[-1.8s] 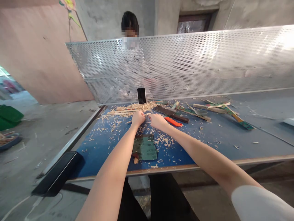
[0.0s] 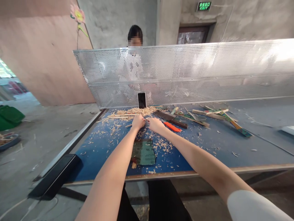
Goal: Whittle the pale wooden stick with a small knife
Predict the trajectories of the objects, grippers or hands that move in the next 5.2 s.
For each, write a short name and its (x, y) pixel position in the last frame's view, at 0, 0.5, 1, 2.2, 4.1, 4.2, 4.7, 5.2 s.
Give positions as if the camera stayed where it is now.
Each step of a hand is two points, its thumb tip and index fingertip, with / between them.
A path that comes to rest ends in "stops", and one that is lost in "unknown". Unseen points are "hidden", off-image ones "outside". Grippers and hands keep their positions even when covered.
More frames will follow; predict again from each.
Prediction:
pale wooden stick: (146, 118) (145, 118) (146, 119) (146, 118) (153, 116) (156, 116) (160, 117) (162, 118)
small knife: (147, 120) (147, 120) (148, 121) (148, 120) (162, 109) (165, 113) (172, 112) (173, 114)
left hand: (145, 121)/(144, 124) (144, 121)/(143, 124) (144, 121)/(144, 124) (144, 121)/(144, 123) (151, 119)/(153, 118) (156, 118)/(156, 117) (160, 119)/(161, 117) (161, 119)/(162, 118)
right hand: (150, 126)/(148, 122) (151, 126)/(148, 123) (152, 128)/(149, 123) (151, 126)/(149, 123) (162, 112)/(160, 116) (164, 108)/(165, 114) (167, 109)/(168, 118) (169, 110)/(163, 117)

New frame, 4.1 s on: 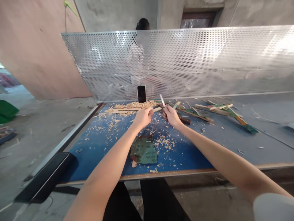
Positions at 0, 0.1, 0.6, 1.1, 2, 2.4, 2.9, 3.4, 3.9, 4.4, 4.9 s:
pale wooden stick: (153, 110) (157, 111) (163, 113) (165, 113) (166, 112) (166, 111) (163, 111) (158, 108) stops
small knife: (164, 104) (167, 108) (176, 107) (177, 109) (179, 110) (180, 110) (176, 111) (161, 111) (164, 111) stops
left hand: (152, 114)/(153, 113) (157, 114)/(158, 112) (162, 115)/(163, 113) (163, 115)/(164, 114) (160, 114)/(163, 117) (160, 114)/(162, 117) (159, 111)/(161, 110) (158, 111)/(157, 112) stops
right hand: (164, 107)/(161, 111) (166, 103)/(167, 109) (170, 103)/(170, 114) (173, 104)/(166, 112) (173, 106)/(165, 114) (174, 107)/(166, 114) (171, 108)/(167, 119) (159, 112)/(161, 116) (164, 106)/(166, 118) stops

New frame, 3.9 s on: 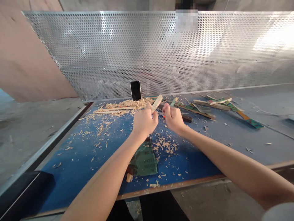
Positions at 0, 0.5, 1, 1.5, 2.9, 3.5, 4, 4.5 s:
pale wooden stick: (155, 106) (155, 106) (155, 106) (153, 106) (149, 106) (148, 116) stops
small knife: (163, 109) (162, 110) (162, 111) (157, 104) (154, 108) (150, 117) stops
left hand: (154, 110)/(155, 110) (154, 112)/(154, 112) (154, 112)/(155, 112) (152, 111)/(154, 112) (151, 110)/(149, 115) (147, 118)/(145, 120) stops
right hand: (163, 104)/(166, 117) (165, 103)/(165, 116) (165, 103)/(164, 116) (159, 107)/(160, 113) (157, 113)/(156, 112) (158, 125)/(153, 118) (154, 122)/(154, 122) (156, 123)/(154, 122)

